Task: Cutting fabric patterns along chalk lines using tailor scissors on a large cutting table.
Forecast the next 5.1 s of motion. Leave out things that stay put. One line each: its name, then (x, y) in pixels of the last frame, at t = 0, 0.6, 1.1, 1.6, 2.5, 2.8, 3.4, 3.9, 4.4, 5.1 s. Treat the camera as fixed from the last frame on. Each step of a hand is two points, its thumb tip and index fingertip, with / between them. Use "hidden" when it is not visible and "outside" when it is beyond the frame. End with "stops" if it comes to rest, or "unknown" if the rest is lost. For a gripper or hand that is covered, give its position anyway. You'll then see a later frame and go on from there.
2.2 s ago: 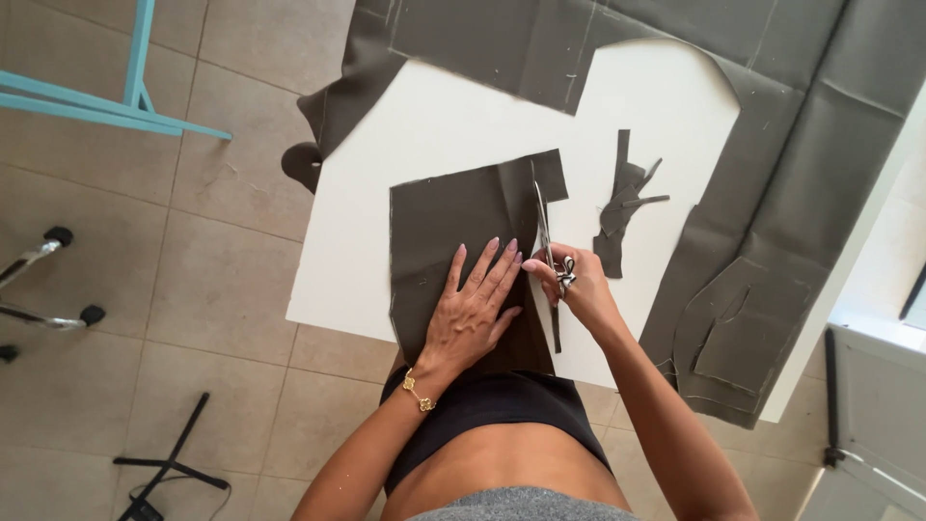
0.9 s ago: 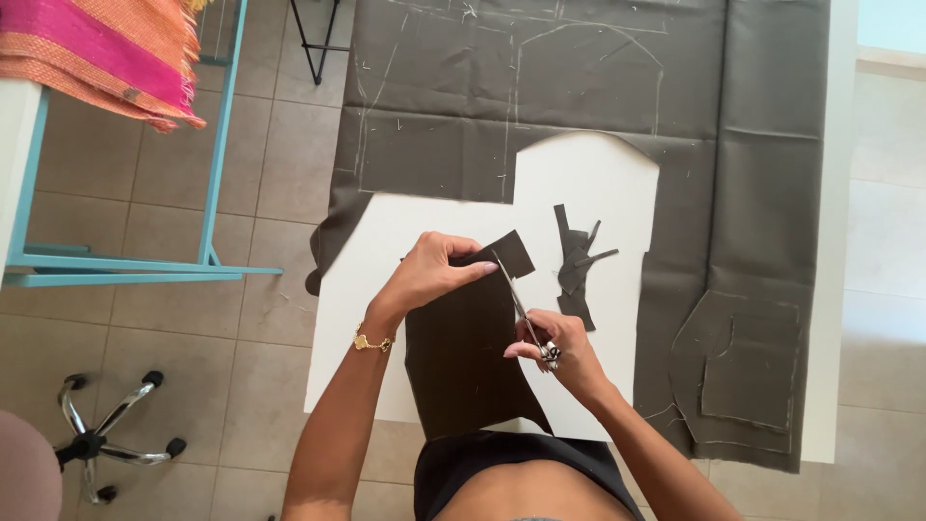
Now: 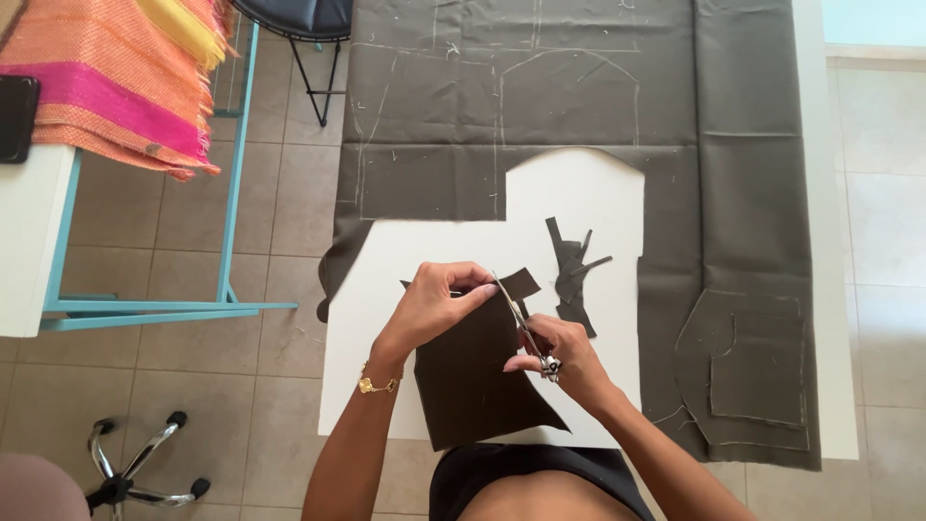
metal tailor scissors: (531, 340) (544, 343) (660, 435) outside (506, 197) (458, 184) (505, 179) (511, 99) (539, 33) (521, 308)
small dark fabric pattern panel: (477, 369) (480, 370) (539, 359) (767, 356) (753, 316) stops
large chalk-marked dark fabric sheet: (579, 104) (579, 104) (579, 104) (579, 104) (579, 104) (551, 76) (526, 78) (548, 84) (541, 94) (568, 90)
left hand: (493, 288)/(500, 286) (489, 301)/(495, 297) (518, 333)/(489, 270) (721, 360)/(723, 310) (294, 281)/(323, 295) (315, 262)/(330, 266) (333, 239)/(337, 233) (297, 230)/(301, 215) (365, 324)/(374, 307) (395, 338)/(418, 336)
right hand: (504, 365)/(524, 350) (510, 361)/(525, 349) (618, 401)/(645, 390) (887, 382)/(921, 384) (498, 211)/(508, 181) (445, 198)/(460, 169) (486, 200)/(496, 171) (495, 118)/(505, 109) (517, 49)/(552, 12) (501, 309)/(502, 290)

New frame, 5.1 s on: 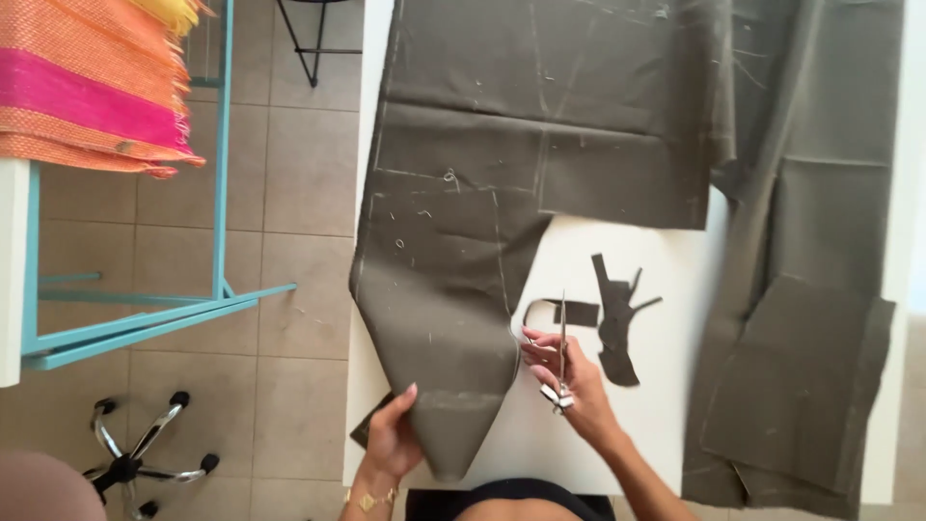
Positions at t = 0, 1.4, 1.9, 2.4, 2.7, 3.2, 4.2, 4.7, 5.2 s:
metal tailor scissors: (561, 369) (693, 435) outside outside (397, 517) (389, 517) (383, 504) (384, 492) (383, 487)
large chalk-marked dark fabric sheet: (622, 101) (535, 184) (507, 231) (456, 276) (458, 267) (452, 261) (460, 236) (480, 222) (488, 211)
left hand: (417, 388)/(441, 380) (367, 449)/(349, 431) (371, 474)/(368, 476) (368, 491)/(366, 510) (367, 492)/(363, 513) (367, 488)/(365, 510) (362, 499)/(353, 520) (364, 495)/(359, 516) (357, 443)/(359, 434)
right hand: (538, 367)/(540, 346) (663, 437)/(685, 438) outside outside outside outside (355, 514)/outside (358, 502)/outside (358, 496)/(373, 520)

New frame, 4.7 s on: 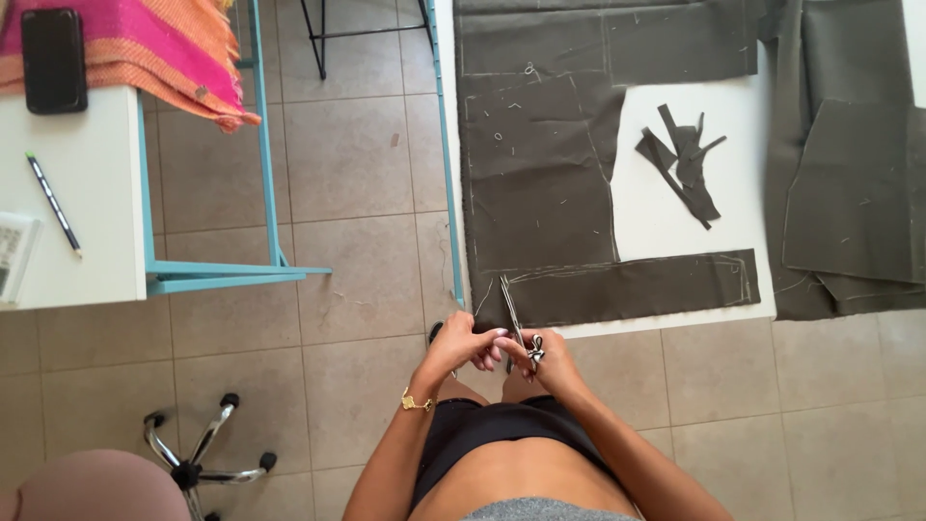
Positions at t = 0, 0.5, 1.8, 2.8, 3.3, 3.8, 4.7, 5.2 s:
metal tailor scissors: (519, 330) (516, 329) (466, 306) (460, 287) (460, 288) (469, 289) (493, 290) (501, 288)
large chalk-marked dark fabric sheet: (564, 80) (569, 77) outside (641, 2) outside outside outside outside
left hand: (502, 336)/(500, 355) (484, 295)/(476, 301) (493, 270)/(468, 281) (482, 276)/(442, 265) (480, 275)/(441, 261) (475, 275)/(441, 257) (470, 275)/(448, 272) (470, 270)/(454, 269)
right hand: (497, 343)/(514, 362) (495, 340)/(512, 360) (457, 284)/(436, 298) (460, 263)/(437, 277) (458, 263)/(438, 279) (466, 267)/(449, 281) (481, 268)/(463, 287) (489, 267)/(472, 289)

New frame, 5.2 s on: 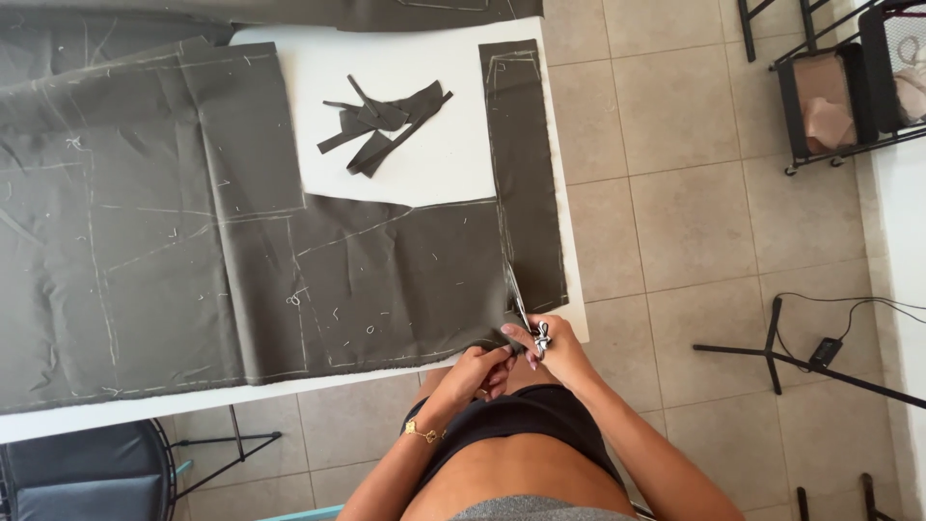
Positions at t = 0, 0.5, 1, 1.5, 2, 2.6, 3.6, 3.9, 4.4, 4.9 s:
metal tailor scissors: (525, 316) (522, 303) (516, 291) (512, 275) (515, 264) (517, 247) (514, 232) (510, 230) (512, 227) (511, 222)
large chalk-marked dark fabric sheet: (210, 217) (209, 213) (208, 214) (202, 208) (199, 188) (203, 180) (175, 188) stops
left hand: (510, 350)/(510, 367) (507, 350)/(506, 370) (508, 352)/(507, 375) (507, 349)/(503, 376) (508, 349)/(504, 374) (507, 351)/(503, 375) (513, 364)/(509, 379) (472, 216)/(464, 191) (490, 199)/(482, 196) (489, 197)/(485, 200)
right hand: (504, 329)/(528, 346) (502, 313)/(517, 330) (494, 298)/(510, 319) (488, 278)/(516, 309) (486, 265)/(522, 294) (486, 244)/(528, 275) (482, 237)/(523, 258) (480, 228)/(498, 255) (488, 223)/(501, 250) (486, 223)/(505, 246)

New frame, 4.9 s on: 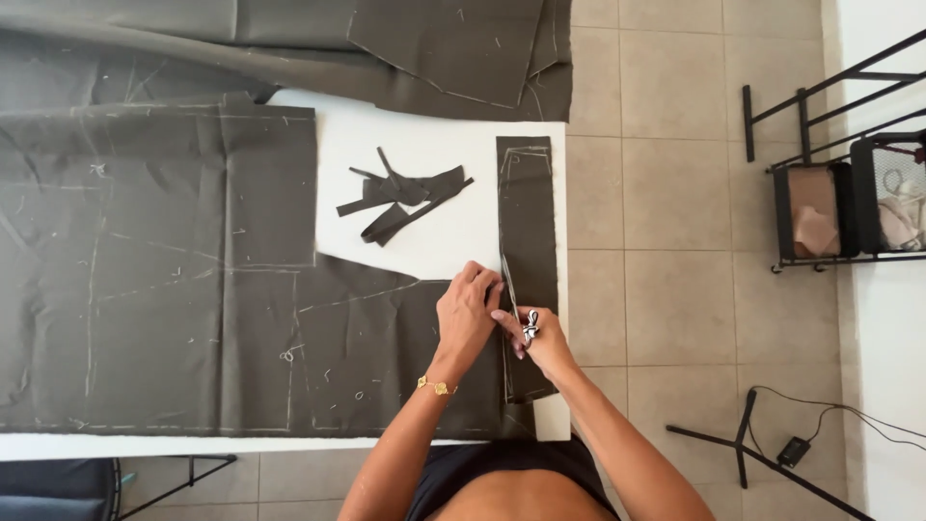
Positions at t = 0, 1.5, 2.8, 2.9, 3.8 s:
metal tailor scissors: (518, 316) (514, 267) (503, 248) (502, 248) (496, 229)
right hand: (494, 313)/(509, 338) (494, 274)/(511, 294) (488, 257)/(506, 276) (487, 255)/(504, 274) (472, 236)/(499, 253)

